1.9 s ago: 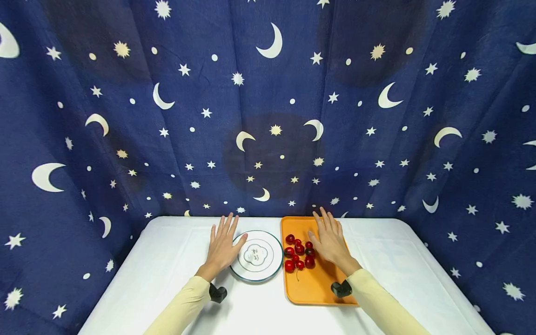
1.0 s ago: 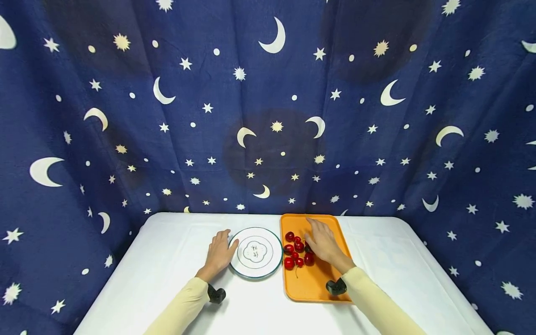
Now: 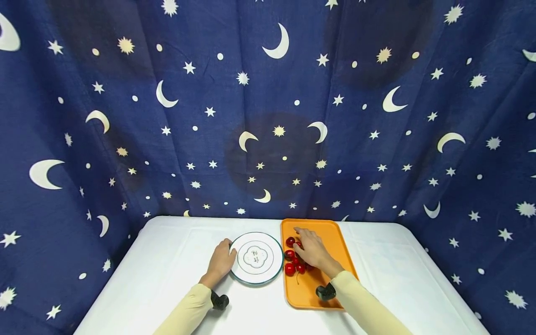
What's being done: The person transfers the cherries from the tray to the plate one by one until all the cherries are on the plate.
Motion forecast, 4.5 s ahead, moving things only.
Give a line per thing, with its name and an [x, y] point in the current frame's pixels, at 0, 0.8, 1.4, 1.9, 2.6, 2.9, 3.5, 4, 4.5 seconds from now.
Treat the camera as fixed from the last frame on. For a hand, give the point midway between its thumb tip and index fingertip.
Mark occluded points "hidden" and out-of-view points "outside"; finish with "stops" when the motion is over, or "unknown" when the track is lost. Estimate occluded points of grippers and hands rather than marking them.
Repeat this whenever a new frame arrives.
large red cherry: [291, 242] [290, 242] [291, 241] [293, 237] [286, 237] [278, 239] [270, 244] stops
right hand: [303, 238] [298, 241] [297, 243] [299, 238] [292, 238] [284, 241] [277, 248] [274, 250] [278, 242]

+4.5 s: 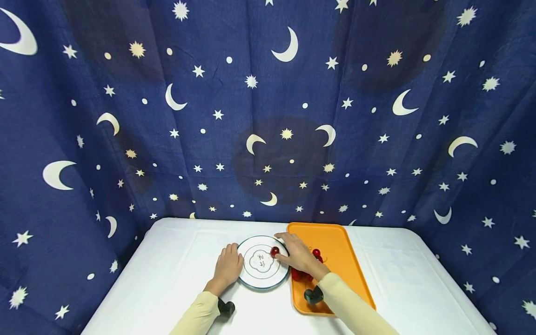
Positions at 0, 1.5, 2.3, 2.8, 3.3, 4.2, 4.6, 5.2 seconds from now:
large red cherry: hidden [307, 258] [307, 258] [299, 250] [296, 246] [281, 252] [276, 252] [276, 252]
right hand: [284, 246] [318, 249] [319, 252] [315, 249] [312, 244] [298, 252] [302, 249] [303, 244]

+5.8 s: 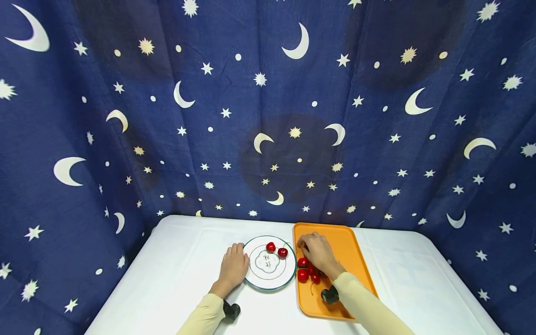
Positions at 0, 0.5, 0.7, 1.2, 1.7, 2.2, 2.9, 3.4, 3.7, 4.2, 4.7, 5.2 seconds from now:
small red cherry: [306, 246] [301, 244] [299, 244] [294, 243] [290, 243] [285, 246] [279, 246] stops
small red cherry: hidden hidden hidden hidden hidden hidden hidden [324, 255] [324, 255] [324, 255] [321, 254] [310, 251]
right hand: [309, 249] [312, 244] [311, 242] [305, 240] [301, 243] [298, 247] [321, 241] [338, 248] [339, 253] [342, 255] [337, 254] [325, 251]

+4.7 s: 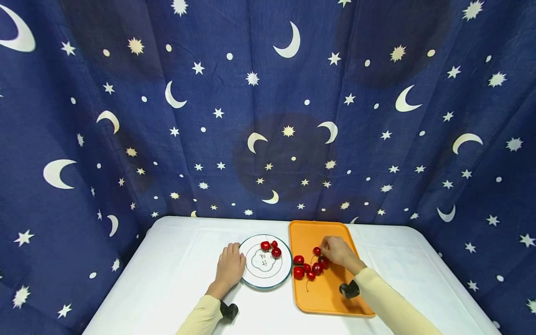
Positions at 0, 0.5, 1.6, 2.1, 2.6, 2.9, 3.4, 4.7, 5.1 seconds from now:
small red cherry: [317, 251] [306, 248] [307, 249] [307, 247] [291, 243] [287, 249] [283, 253] stops
right hand: [332, 251] [320, 248] [320, 248] [319, 245] [305, 241] [299, 247] [298, 249] [304, 266] [305, 267]

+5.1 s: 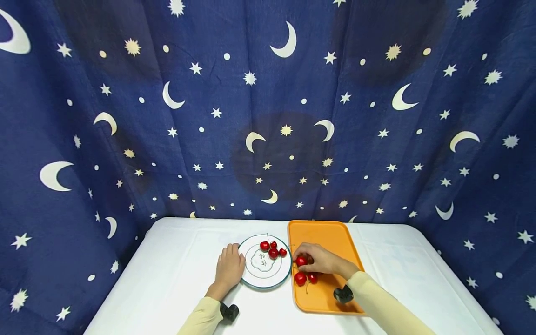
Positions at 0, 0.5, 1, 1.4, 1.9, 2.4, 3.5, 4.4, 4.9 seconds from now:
large red cherry: [301, 262] [300, 259] [300, 252] [297, 249] [290, 246] [284, 251] [277, 261] stops
right hand: [304, 266] [304, 264] [304, 257] [301, 253] [297, 252] [291, 256] [303, 262] [308, 259] [305, 248]

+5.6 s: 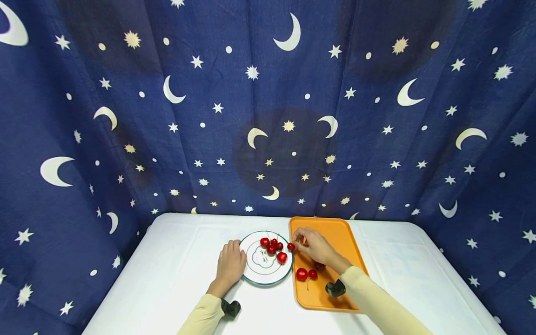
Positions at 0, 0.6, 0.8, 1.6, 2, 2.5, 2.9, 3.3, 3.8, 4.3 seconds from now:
small red cherry: [291, 247] [284, 253] stops
dark purple cherry: hidden hidden hidden [324, 254] [325, 254] [327, 253] [325, 247] [320, 245] [304, 244] [298, 244]
right hand: [302, 244] [296, 252] [299, 249] [321, 256] [324, 257] [327, 256] [325, 251] [319, 249] [308, 246] [301, 247]

